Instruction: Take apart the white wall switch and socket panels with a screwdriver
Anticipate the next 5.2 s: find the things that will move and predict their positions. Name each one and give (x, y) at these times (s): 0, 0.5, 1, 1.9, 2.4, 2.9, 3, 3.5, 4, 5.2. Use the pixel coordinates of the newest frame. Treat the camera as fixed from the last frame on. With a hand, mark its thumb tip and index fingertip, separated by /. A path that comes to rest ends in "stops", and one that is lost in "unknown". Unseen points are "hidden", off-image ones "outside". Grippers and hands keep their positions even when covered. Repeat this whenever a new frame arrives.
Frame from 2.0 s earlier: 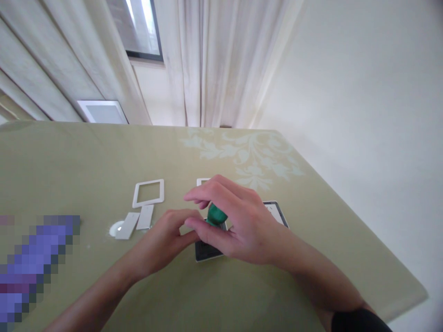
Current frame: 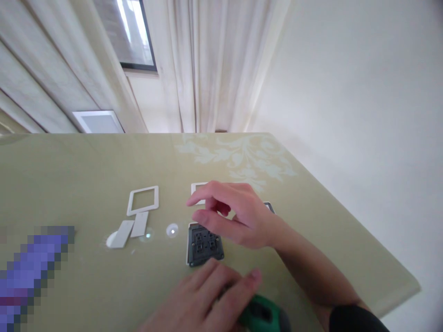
green-handled screwdriver: (255, 312) (202, 209) (254, 259) (256, 267) (246, 263) (244, 260) (245, 261) (244, 258) (242, 259) (195, 238)
dark grey switch module: (205, 244) (205, 244) (206, 245) (161, 228) (147, 227) (146, 228) (151, 230) (152, 239) (160, 243) (164, 240)
left hand: (242, 306)/(258, 278) (206, 224)/(185, 185) (198, 262)/(210, 230) (145, 216)/(164, 200) (135, 224)/(146, 203) (132, 226)/(142, 208) (136, 227)/(145, 208) (142, 232)/(146, 218) (148, 233)/(155, 219) (152, 237)/(163, 219)
right hand: (195, 218)/(188, 210) (208, 223)/(219, 221) (234, 251)/(230, 238) (234, 263)/(232, 247) (227, 258)/(222, 247) (227, 258)/(222, 245) (228, 259)/(223, 246) (231, 272)/(223, 246) (227, 272)/(222, 243) (170, 249)/(174, 228)

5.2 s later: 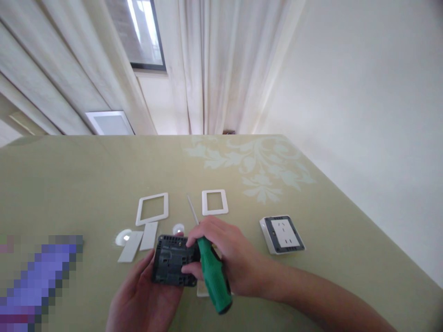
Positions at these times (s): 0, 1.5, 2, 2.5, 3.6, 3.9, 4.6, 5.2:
green-handled screwdriver: (210, 263) (217, 267) (242, 291) (258, 306) (220, 258) (221, 259) (186, 183) (276, 198)
dark grey switch module: (175, 261) (183, 273) (190, 303) (209, 295) (172, 229) (168, 238) (161, 235) (158, 242)
white switch back box: (207, 283) hidden hidden hidden (216, 269) (214, 264) (182, 193) (179, 199)
left hand: (161, 252)/(173, 231) (161, 246)/(176, 238) (155, 208)/(155, 208) (159, 183)/(161, 196) (180, 241)/(190, 226) (178, 254)/(186, 233) (133, 250)/(154, 228) (180, 263)/(198, 244)
right hand: (183, 275)/(187, 251) (199, 286)/(192, 259) (213, 316)/(203, 285) (228, 306)/(221, 289) (219, 246)/(209, 240) (218, 243)/(212, 243) (188, 179)/(181, 183) (260, 206)/(261, 193)

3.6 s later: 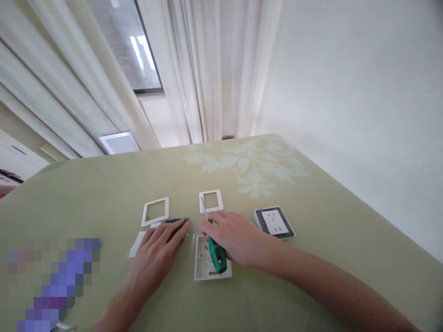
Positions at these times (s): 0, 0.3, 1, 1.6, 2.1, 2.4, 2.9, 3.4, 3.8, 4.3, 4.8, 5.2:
green-handled screwdriver: (215, 248) (218, 251) (184, 186) (262, 190) (281, 229) (271, 241) (242, 205) (226, 208) (231, 225) (226, 226) (221, 227) (216, 229)
dark grey switch module: (173, 227) (170, 235) (166, 235) (161, 237) stops
white switch back box: (212, 257) (211, 255) (180, 195) (178, 200) stops
white socket with dark rim: (274, 223) (274, 223) (274, 223) (274, 223) (266, 229) (248, 245) (212, 265) (213, 268) (212, 272) (213, 271) stops
left hand: (180, 237)/(189, 224) (180, 248)/(186, 230) (142, 249)/(159, 229) (181, 255)/(195, 236) (222, 209)/(222, 195) (245, 244)/(243, 215) (216, 278)/(211, 241) (214, 281)/(212, 243) (216, 284)/(211, 244) unknown
right hand: (214, 237)/(205, 233) (214, 237)/(209, 237) (186, 183)/(180, 187) (248, 198)/(249, 187) (268, 252)/(267, 220) (260, 270)/(252, 229) (232, 201)/(234, 200) (227, 188)/(222, 205) (227, 230)/(225, 241) unknown

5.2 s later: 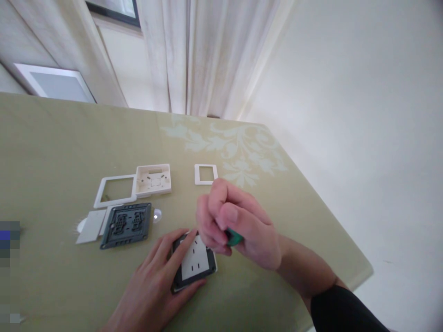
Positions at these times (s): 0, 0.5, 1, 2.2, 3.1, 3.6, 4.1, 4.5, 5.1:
green-handled screwdriver: (230, 238) (224, 231) (226, 249) (221, 244) (229, 223) (227, 250) outside outside outside
white socket with dark rim: (194, 259) (192, 258) (192, 258) (192, 256) (191, 256) (191, 260) (203, 294) outside outside
left hand: (195, 271)/(196, 234) (195, 270)/(194, 232) (192, 271)/(194, 231) (191, 268)/(195, 230) (191, 269)/(194, 229) (192, 278)/(194, 237) (209, 313)/(200, 274) outside/(200, 309) outside/(196, 295)
right hand: (219, 224)/(226, 233) (201, 240)/(216, 239) (207, 268)/(225, 249) (225, 240)/(222, 236) (226, 225)/(222, 215) (224, 254)/(211, 232) outside outside outside

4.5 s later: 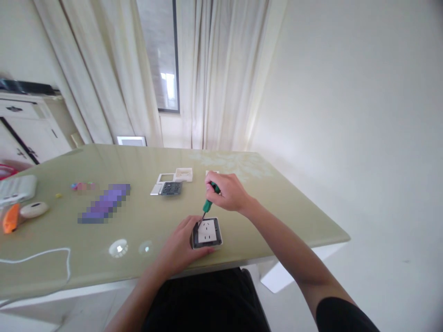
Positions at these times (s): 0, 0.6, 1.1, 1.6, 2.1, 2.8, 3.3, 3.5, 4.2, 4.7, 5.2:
green-handled screwdriver: (209, 202) (207, 203) (200, 206) (194, 207) (192, 205) (200, 201) (200, 205) (196, 206) (204, 202) (200, 201) (194, 207)
right hand: (208, 188)/(209, 188) (206, 191)/(206, 191) (187, 191)/(196, 190) (183, 202)/(187, 201) (181, 202)/(184, 202) (187, 185)/(198, 186) (190, 188)/(198, 194) (187, 202)/(190, 203) (193, 186)/(203, 191) (191, 186)/(201, 190) (185, 199)/(188, 198)

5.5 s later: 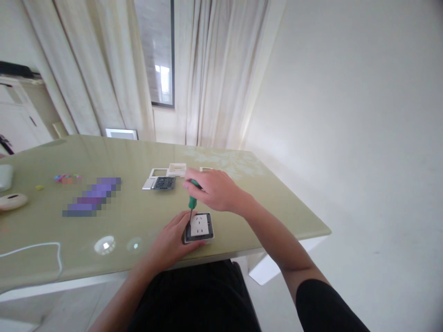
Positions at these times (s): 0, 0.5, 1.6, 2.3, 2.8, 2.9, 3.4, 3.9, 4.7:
green-handled screwdriver: (193, 199) (186, 198) (196, 192) (196, 190) (198, 191) (209, 185) (226, 178) (220, 179) (219, 178)
white socket with dark rim: (199, 227) (199, 226) (201, 227) (201, 227) (201, 227) (201, 226) (202, 229) (201, 213) (201, 215)
left hand: (202, 238)/(198, 212) (202, 237)/(198, 211) (198, 211)/(198, 215) (199, 212)/(196, 211) (199, 216)/(197, 205) (201, 230)/(199, 210) (199, 244)/(196, 218) (201, 217)/(200, 204) (201, 226)/(196, 210)
right hand: (185, 185)/(190, 188) (181, 196)/(169, 186) (179, 195)/(181, 173) (179, 192)/(185, 170) (184, 183)/(188, 170) (211, 161)/(209, 158) (233, 168)/(231, 169) (226, 172)/(223, 172) (226, 172)/(224, 172)

